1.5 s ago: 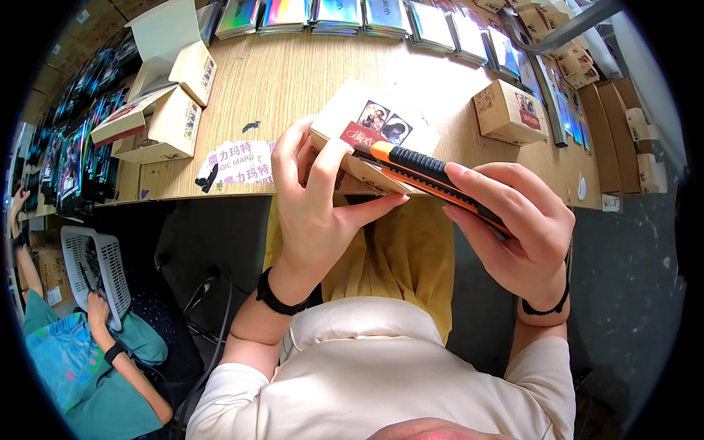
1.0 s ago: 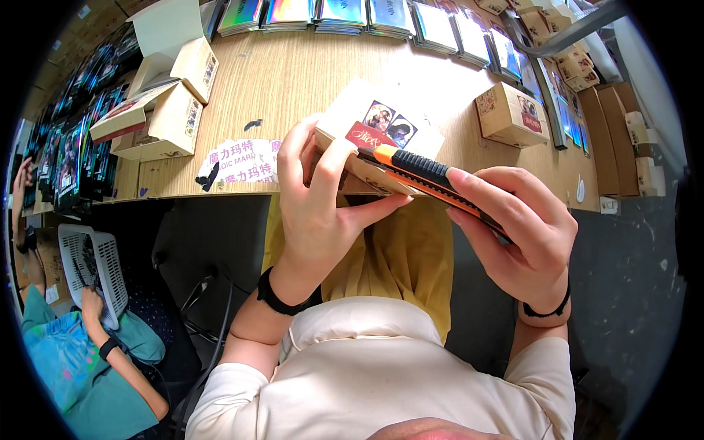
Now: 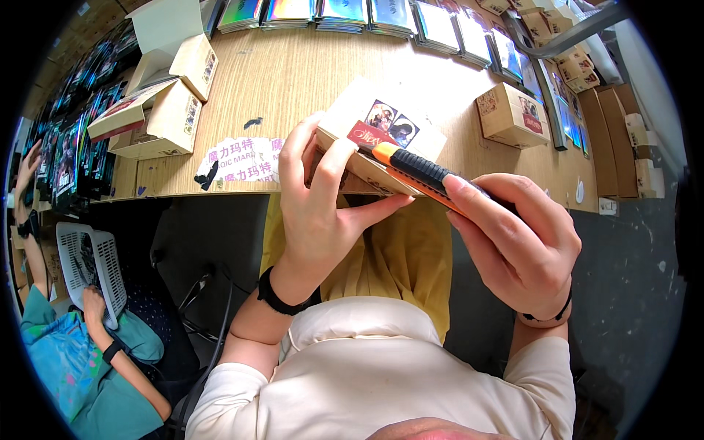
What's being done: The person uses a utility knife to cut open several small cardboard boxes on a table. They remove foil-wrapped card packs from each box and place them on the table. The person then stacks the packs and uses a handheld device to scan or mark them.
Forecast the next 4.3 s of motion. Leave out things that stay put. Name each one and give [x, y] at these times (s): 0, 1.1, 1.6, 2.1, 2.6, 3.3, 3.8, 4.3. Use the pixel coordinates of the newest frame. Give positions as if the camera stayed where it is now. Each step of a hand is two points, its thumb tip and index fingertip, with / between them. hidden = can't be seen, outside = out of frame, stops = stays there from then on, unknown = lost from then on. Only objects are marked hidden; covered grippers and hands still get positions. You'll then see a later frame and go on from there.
orange and black utility knife: [438, 184] [457, 202] [472, 142] [475, 125] stops
small tan cardboard box with red label: [380, 139] [381, 146] [400, 149] [479, 183] [465, 184] [509, 211] [475, 207] [361, 124]
left hand: [397, 191]/[353, 135] [397, 190]/[349, 139] [399, 192]/[304, 123] [408, 210]/[408, 162] [398, 212]/[427, 192] [414, 218]/[452, 208] [408, 228]/[392, 160] [363, 185]/[311, 127]
right hand: [466, 214]/[453, 179] [492, 232]/[489, 203] [477, 162]/[493, 145] [437, 211]/[493, 141] [470, 210]/[535, 163] [451, 231]/[532, 179] [458, 247]/[562, 182] [521, 160]/[497, 122]

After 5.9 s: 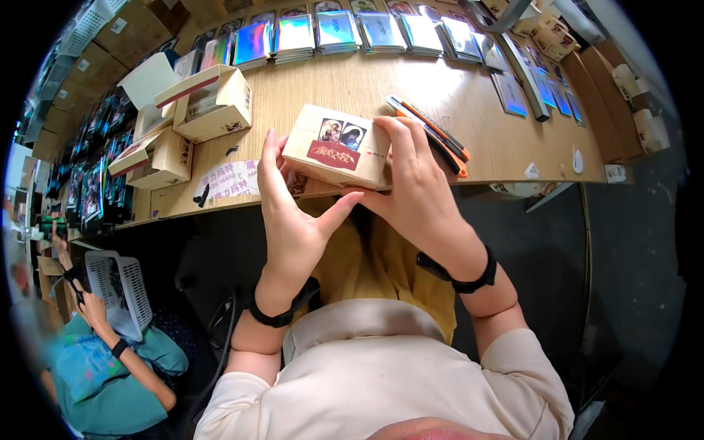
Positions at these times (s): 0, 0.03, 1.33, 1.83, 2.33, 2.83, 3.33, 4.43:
orange and black utility knife: [433, 132] [433, 132] [404, 201] [398, 203] [401, 203] [415, 214] [415, 185] [357, 169]
small tan cardboard box with red label: [337, 148] [335, 149] [337, 147] [335, 148] [339, 148] [339, 144] [322, 145] [330, 141]
left hand: [357, 192]/[273, 128] [358, 194]/[271, 130] [363, 199]/[286, 138] [367, 200]/[288, 139] [369, 202]/[296, 139] [361, 197]/[291, 129] [363, 191]/[290, 140] [342, 185]/[306, 154]
right hand: [359, 185]/[382, 125] [366, 184]/[386, 122] [425, 224]/[426, 196] [426, 231]/[418, 206] [435, 227]/[425, 203] [442, 234]/[437, 218] [441, 207]/[441, 177] [398, 198]/[370, 169]

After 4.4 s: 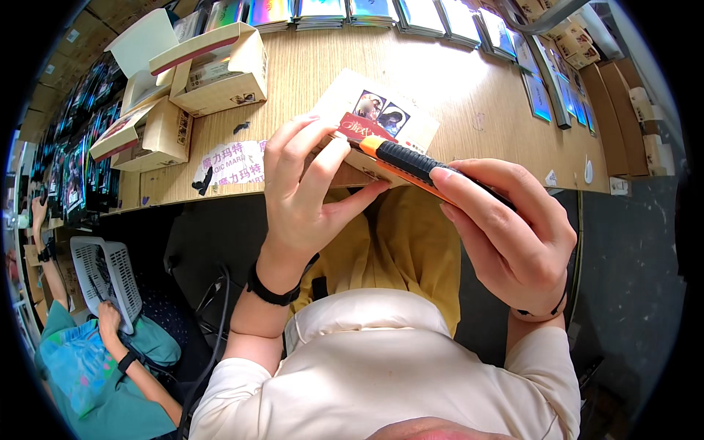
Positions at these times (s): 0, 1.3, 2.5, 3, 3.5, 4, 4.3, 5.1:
orange and black utility knife: [420, 170] [551, 136] [541, 148] [541, 148] [541, 148] [541, 148] [532, 140] [595, 155]
small tan cardboard box with red label: [372, 126] [371, 130] [406, 152] [383, 167] [330, 156] [203, 123] [195, 120] [210, 107]
left hand: [375, 176]/[349, 140] [391, 193]/[321, 127] [406, 201]/[435, 168] [392, 222]/[325, 143] [341, 224]/[232, 159] [239, 138]/[161, 143] [238, 136]/[146, 153] [323, 76]/[275, 35]
right hand: [457, 207]/[442, 176] [551, 166]/[569, 142] [438, 213]/[491, 139] [463, 213]/[540, 140] [457, 120]/[420, 109] [529, 177]/[530, 164] [531, 157]/[547, 147] [594, 164]/[595, 174]

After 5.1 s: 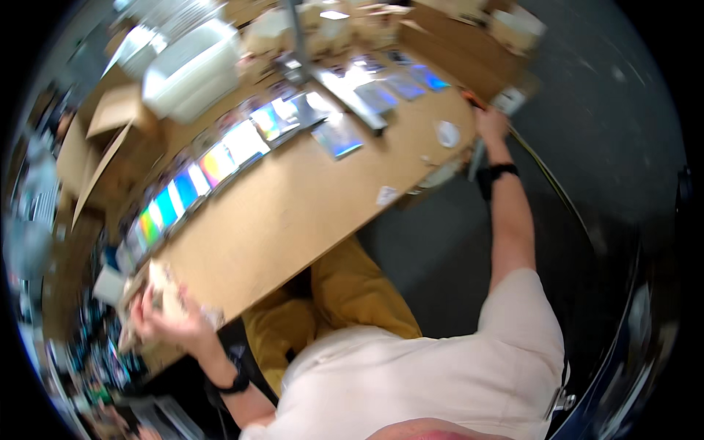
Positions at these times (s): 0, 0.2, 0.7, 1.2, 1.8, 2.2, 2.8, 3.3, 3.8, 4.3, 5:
orange and black utility knife: [473, 100] [487, 104] [476, 112] stops
small tan cardboard box with red label: [160, 299] [160, 299] [160, 299] [171, 310] [234, 255] [235, 253] [237, 253] [239, 252] [232, 245] [216, 250] [212, 247]
stack of holographic foil card packs: hidden hidden hidden hidden [236, 261] [236, 260] [240, 260] [240, 259] [236, 232] [222, 253] [227, 230]
left hand: [177, 283]/[148, 286] [194, 278]/[167, 272] [177, 324]/[162, 327] [195, 322]/[179, 316] [218, 280]/[210, 276] [218, 286]/[198, 249] [240, 290]/[212, 246] [240, 282]/[212, 245] [204, 251]/[209, 236] [172, 280]/[197, 243] [168, 234]/[190, 229]
right hand: [479, 108]/[490, 114] [483, 110]/[501, 112] [279, 284]/[258, 272] [190, 313]/[184, 300] [273, 248]/[255, 229] [280, 245]/[255, 215] [278, 242]/[250, 213] [276, 241]/[250, 212] [265, 238]/[255, 213] [238, 281]/[234, 226] [235, 259]/[235, 236]

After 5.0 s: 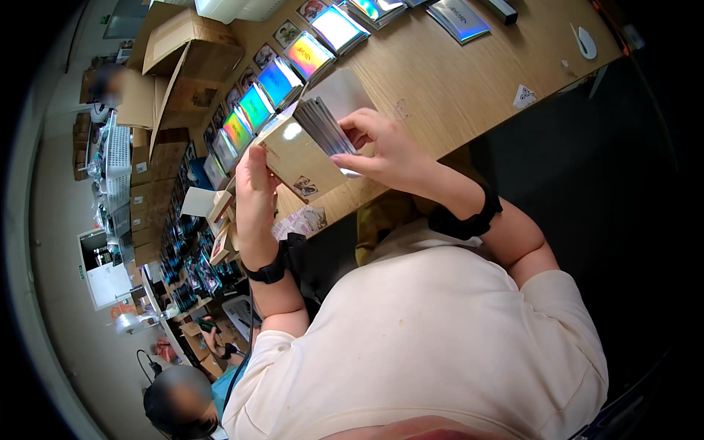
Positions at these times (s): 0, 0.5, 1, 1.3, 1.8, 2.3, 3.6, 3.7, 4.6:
small tan cardboard box with red label: [223, 205] [223, 205] [223, 205] [223, 205] [223, 205] [223, 205] [223, 205] [223, 205] [241, 200]
small tan cardboard box with red label: [308, 148] [301, 134] [294, 131] [251, 140] [283, 138] [285, 136] hidden [606, 17] [606, 17]
stack of holographic foil card packs: [326, 129] [322, 127] [311, 131] [388, 76] [430, 75] [388, 137] [385, 138] [385, 138] [376, 140]
left hand: [250, 146]/[280, 133] [231, 143]/[270, 118] [223, 154]/[258, 122] [207, 170]/[229, 140] [226, 173]/[250, 139] [230, 178]/[257, 140] [291, 159]/[296, 134] [312, 166]/[307, 139] [279, 201]/[266, 192]
right hand: [337, 160]/[336, 133] [324, 168]/[337, 117] [324, 145]/[332, 124] [404, 95]/[397, 47] [441, 91]/[424, 52] [392, 130]/[366, 103] unknown

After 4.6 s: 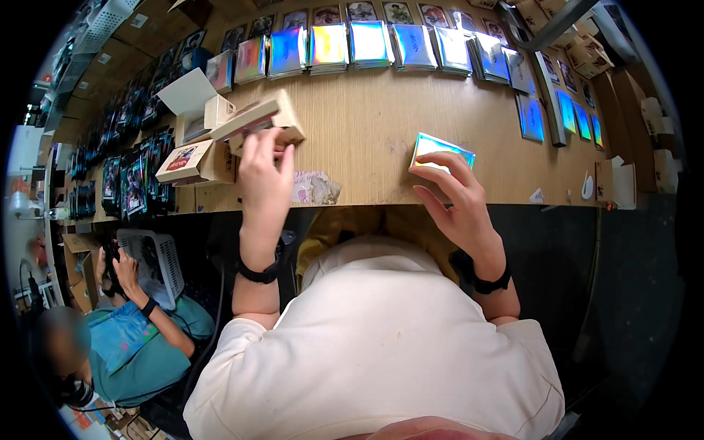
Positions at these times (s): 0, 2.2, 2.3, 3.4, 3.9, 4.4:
small tan cardboard box with red label: [262, 123] [398, 125] [401, 130] [433, 36] [411, 88] [390, 112]
stack of holographic foil card packs: [442, 161] hidden hidden [454, 169] stops
stack of holographic foil card packs: hidden [364, 137] [365, 139] [396, 59] [500, 89] [507, 170]
left hand: [288, 150]/[281, 131] [336, 142]/[302, 83] [337, 142]/[306, 82] [347, 77]/outside [354, 111]/[338, 45] [343, 143]/[315, 89]
right hand: [419, 190]/[418, 172] [403, 152]/[398, 106] [402, 153]/[398, 103] [422, 56]/[411, 27] [488, 109]/[509, 73] [513, 174]/[510, 146]

